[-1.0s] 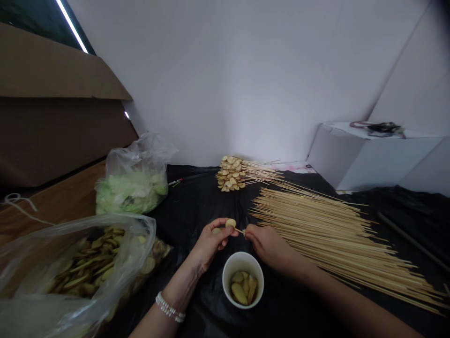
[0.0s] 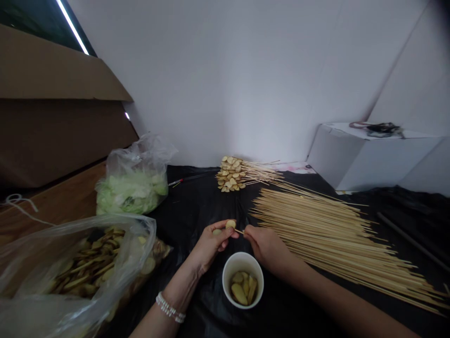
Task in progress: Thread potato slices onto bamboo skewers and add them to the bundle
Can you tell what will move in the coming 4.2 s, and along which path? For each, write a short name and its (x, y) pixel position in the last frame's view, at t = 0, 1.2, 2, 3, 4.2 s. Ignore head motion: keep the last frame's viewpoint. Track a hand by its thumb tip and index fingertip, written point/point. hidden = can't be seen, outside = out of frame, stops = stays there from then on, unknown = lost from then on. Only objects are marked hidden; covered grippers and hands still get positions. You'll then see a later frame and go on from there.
round pale potato slice: (217, 232) (215, 231) (217, 223) (221, 219) (222, 222)
left hand: (235, 227)/(236, 222) (220, 225)/(227, 214) (225, 228)/(224, 212) (223, 220)/(221, 216) (228, 221)/(227, 217)

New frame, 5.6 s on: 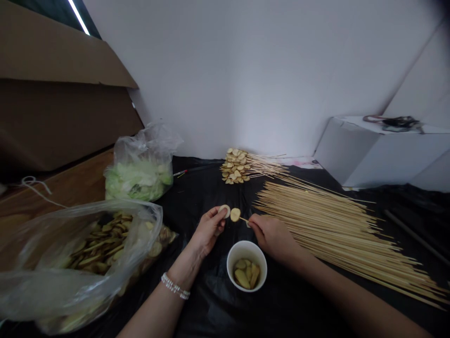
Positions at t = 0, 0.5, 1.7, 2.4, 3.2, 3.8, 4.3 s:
bamboo skewer: (245, 220) (244, 220) (245, 220) (243, 222) (243, 222) (241, 226) (240, 228)
right hand: (251, 224)/(251, 230) (250, 224)/(250, 230) (250, 225)/(251, 232) (249, 225)/(250, 232) (249, 226)/(248, 233) (247, 230)/(247, 236) (245, 232)/(246, 240)

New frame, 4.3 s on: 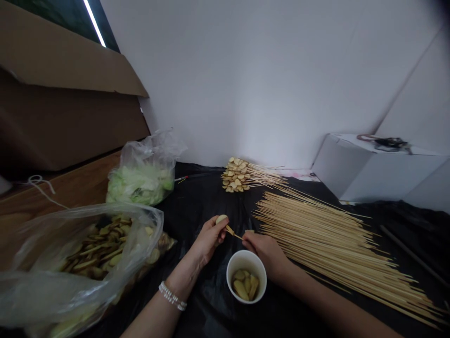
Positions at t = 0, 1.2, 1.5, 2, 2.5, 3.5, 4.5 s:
bamboo skewer: (239, 238) (241, 234) (242, 232) (243, 231) (243, 228) (243, 229) (241, 236)
right hand: (244, 242)/(245, 249) (246, 238)/(247, 246) (247, 237)/(247, 243) (249, 235)/(248, 241) (249, 233)/(248, 240) (249, 234)/(248, 240) (246, 239)/(248, 246)

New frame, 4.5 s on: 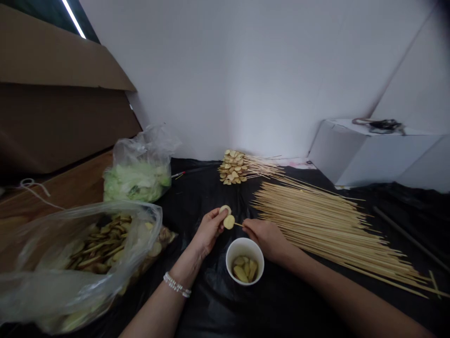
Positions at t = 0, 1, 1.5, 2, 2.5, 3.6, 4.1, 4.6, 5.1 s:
bamboo skewer: (239, 225) (242, 218) (243, 217) (242, 217) (243, 218) (242, 218) (240, 217) (240, 216) (245, 222)
round yellow potato slice: (229, 222) (232, 214) (233, 213) (233, 214) (234, 215) (233, 215) (231, 213) (230, 212) (240, 218)
left hand: (230, 209)/(230, 213) (224, 204)/(227, 211) (223, 205)/(226, 211) (223, 204)/(226, 212) (225, 205)/(228, 213) (229, 207)/(233, 209) (229, 206)/(231, 216) (229, 206)/(233, 216) (240, 213)/(243, 227)
right hand: (245, 228)/(247, 234) (248, 222)/(246, 227) stops

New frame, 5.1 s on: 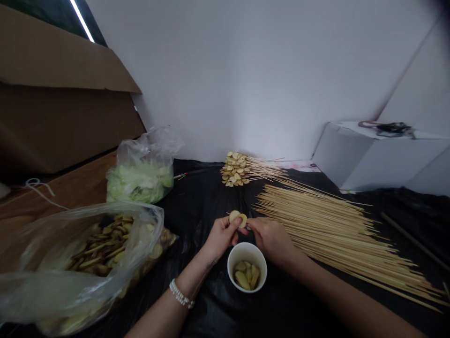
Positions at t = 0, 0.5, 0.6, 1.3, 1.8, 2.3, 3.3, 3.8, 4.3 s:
bamboo skewer: (247, 225) (246, 224) (247, 224) (239, 211) (237, 214) (236, 217) (232, 210) stops
round pale potato slice: (234, 217) (233, 216) (233, 216) (224, 212) (220, 207) (223, 211) (237, 214) stops
small potato slice: hidden hidden hidden hidden hidden hidden (212, 222) (210, 216) (217, 211)
left hand: (243, 217)/(246, 231) (242, 217)/(245, 234) (241, 216)/(246, 234) (227, 207)/(230, 213) (222, 205)/(224, 210) (225, 208)/(226, 205) (210, 206)/(214, 197) (216, 216)/(215, 198) (223, 207)/(222, 210)

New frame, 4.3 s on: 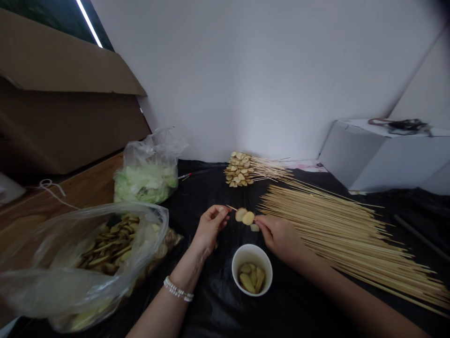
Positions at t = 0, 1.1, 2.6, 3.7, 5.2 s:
bamboo skewer: (235, 210) (234, 215) (235, 214) (245, 199) (235, 212)
round yellow potato slice: (248, 218) (247, 222) (246, 222) (257, 208) (247, 220)
round pale potato slice: (240, 215) (239, 219) (239, 218) (250, 203) (240, 217)
small potato slice: (221, 211) (225, 209) (230, 210) (236, 221) hidden
small angular potato piece: (255, 227) (255, 227) (255, 227) (255, 227) (225, 206)
left hand: (228, 208)/(226, 210) (226, 206)/(227, 203) (232, 211)/(229, 213) (250, 230)/(259, 220) (226, 207)/(226, 205)
right hand: (258, 223)/(252, 225) (257, 226)/(252, 231) (256, 227)/(253, 235) (265, 214)/(259, 217) (257, 225)/(252, 230)

